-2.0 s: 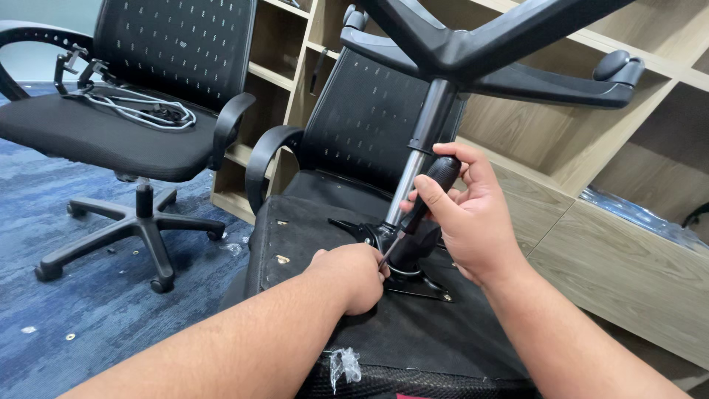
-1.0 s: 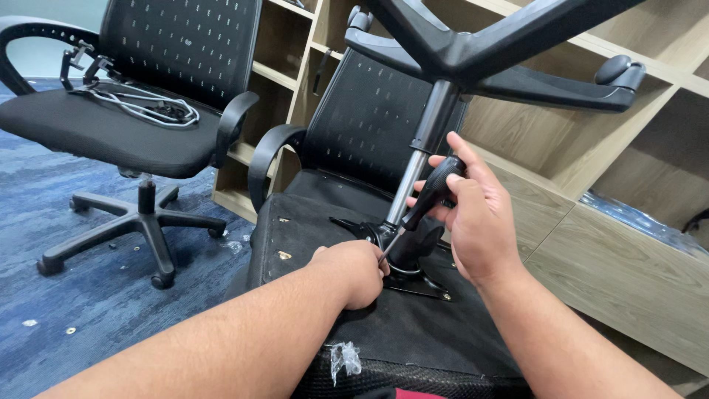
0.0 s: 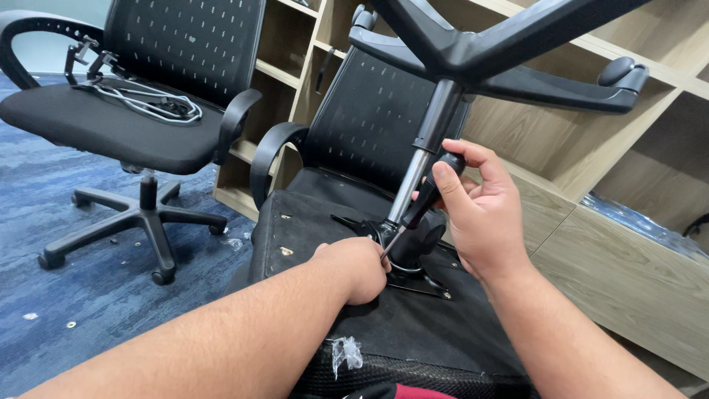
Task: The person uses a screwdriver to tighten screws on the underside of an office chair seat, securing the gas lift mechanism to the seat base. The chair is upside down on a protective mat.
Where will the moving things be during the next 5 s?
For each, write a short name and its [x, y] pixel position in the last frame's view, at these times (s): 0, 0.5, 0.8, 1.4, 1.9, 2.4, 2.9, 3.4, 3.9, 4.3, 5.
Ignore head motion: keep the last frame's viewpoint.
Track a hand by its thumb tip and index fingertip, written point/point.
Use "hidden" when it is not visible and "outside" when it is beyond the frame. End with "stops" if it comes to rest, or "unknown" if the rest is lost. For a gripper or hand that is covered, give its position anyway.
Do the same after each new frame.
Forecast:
left hand: [373, 278]/[386, 276] [393, 262]/[383, 269] [392, 262]/[381, 271] [391, 264]/[384, 275] [395, 262]/[383, 274] stops
right hand: [439, 171]/[442, 146] [446, 169]/[457, 152] [441, 173]/[454, 153] [444, 176]/[441, 143] [435, 176]/[444, 147] [434, 176]/[444, 145] [449, 180]/[450, 141] [438, 178]/[442, 147] [425, 182]/[442, 153] [433, 179]/[446, 154] [434, 180]/[433, 141]

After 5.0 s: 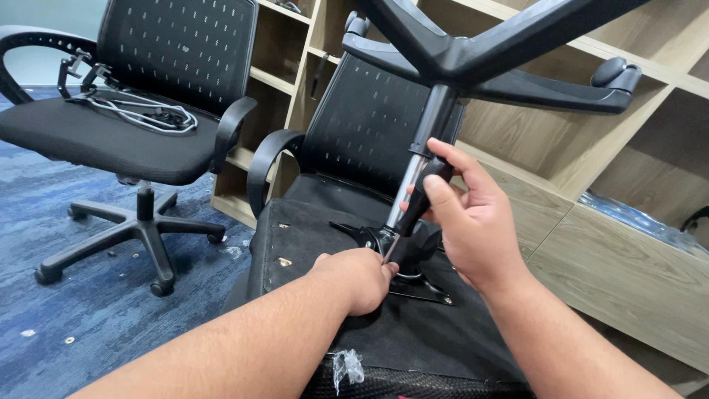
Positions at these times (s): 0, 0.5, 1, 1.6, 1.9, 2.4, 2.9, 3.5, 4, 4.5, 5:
left hand: [396, 264]/[381, 282] [396, 267]/[383, 284] [392, 271]/[384, 287] [393, 271]/[383, 286] [391, 271]/[385, 286] [391, 275]/[383, 288] [385, 275]/[381, 287] [383, 279]/[382, 286] [379, 284]/[382, 287] [381, 282]/[382, 287] [384, 278]/[380, 287]
right hand: [429, 186]/[427, 148] [420, 187]/[436, 153] [423, 186]/[432, 155] [446, 179]/[445, 150] [423, 185]/[430, 154] [446, 180]/[441, 155] [440, 183]/[440, 146] [424, 190]/[436, 150] [444, 182]/[440, 151] [435, 186]/[430, 152] [425, 189]/[429, 164]

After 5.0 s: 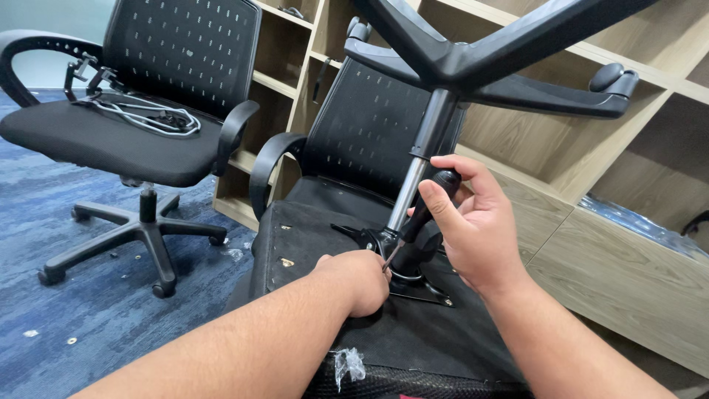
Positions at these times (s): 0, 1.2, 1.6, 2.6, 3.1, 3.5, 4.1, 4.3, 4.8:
right hand: [426, 189]/[431, 163] [435, 179]/[446, 158] [432, 184]/[443, 158] [451, 185]/[444, 155] [445, 184]/[441, 150] [443, 184]/[441, 150] [434, 184]/[436, 158] [446, 187]/[441, 151] [439, 180]/[440, 153]

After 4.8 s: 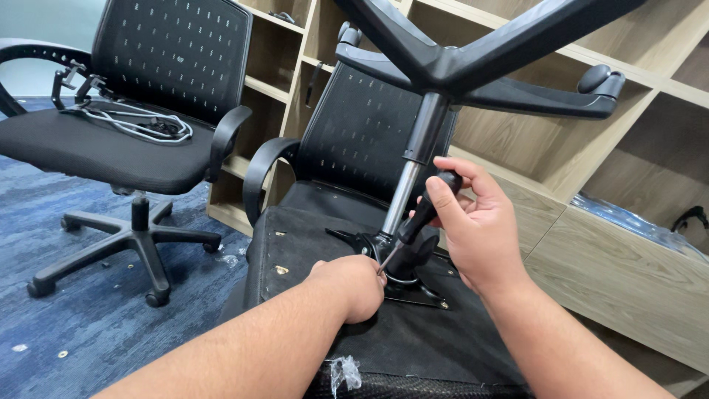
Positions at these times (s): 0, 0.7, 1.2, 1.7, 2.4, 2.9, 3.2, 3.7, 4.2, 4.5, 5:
right hand: [432, 184]/[433, 157] [435, 188]/[429, 156] [425, 192]/[434, 161] [420, 195]/[426, 162] [425, 191]/[427, 161] [443, 189]/[435, 163] [440, 193]/[429, 162] [425, 196]/[429, 158] [416, 198]/[423, 156] [431, 193]/[432, 156] [424, 195]/[432, 155]

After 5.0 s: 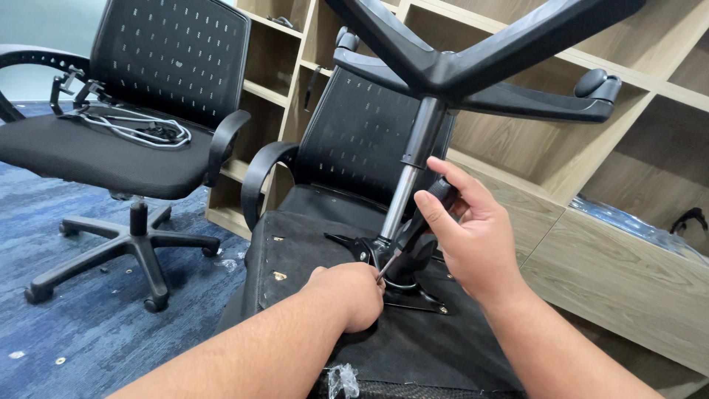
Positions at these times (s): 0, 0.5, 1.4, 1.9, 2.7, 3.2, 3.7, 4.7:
right hand: [421, 200]/[429, 161] [435, 201]/[436, 162] [415, 204]/[428, 169] [420, 205]/[431, 173] [424, 206]/[425, 171] [437, 204]/[430, 174] [429, 201]/[432, 164] [431, 202]/[432, 174]

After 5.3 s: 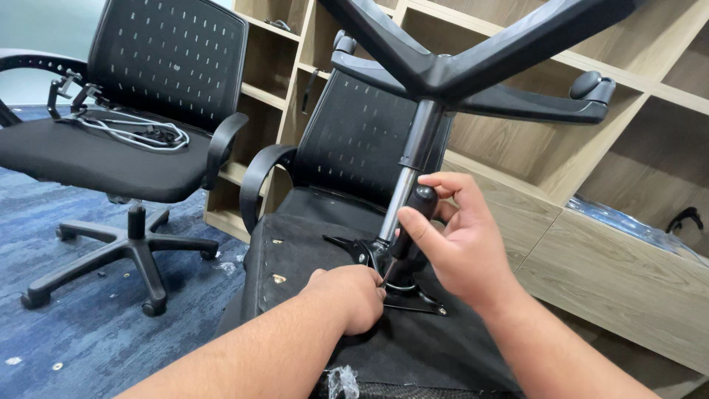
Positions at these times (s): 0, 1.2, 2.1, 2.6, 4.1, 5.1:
black-handled screwdriver: [405, 232] [431, 225] [449, 238] [442, 247] stops
left hand: [382, 294]/[379, 291] [376, 305]/[375, 303] [364, 299]/[365, 291] [348, 278]/[359, 267] [347, 281]/[341, 276] [336, 280]/[340, 269]
right hand: [404, 218]/[420, 183] [448, 190]/[462, 168] [489, 216]/[499, 208] [486, 222]/[492, 218] stops

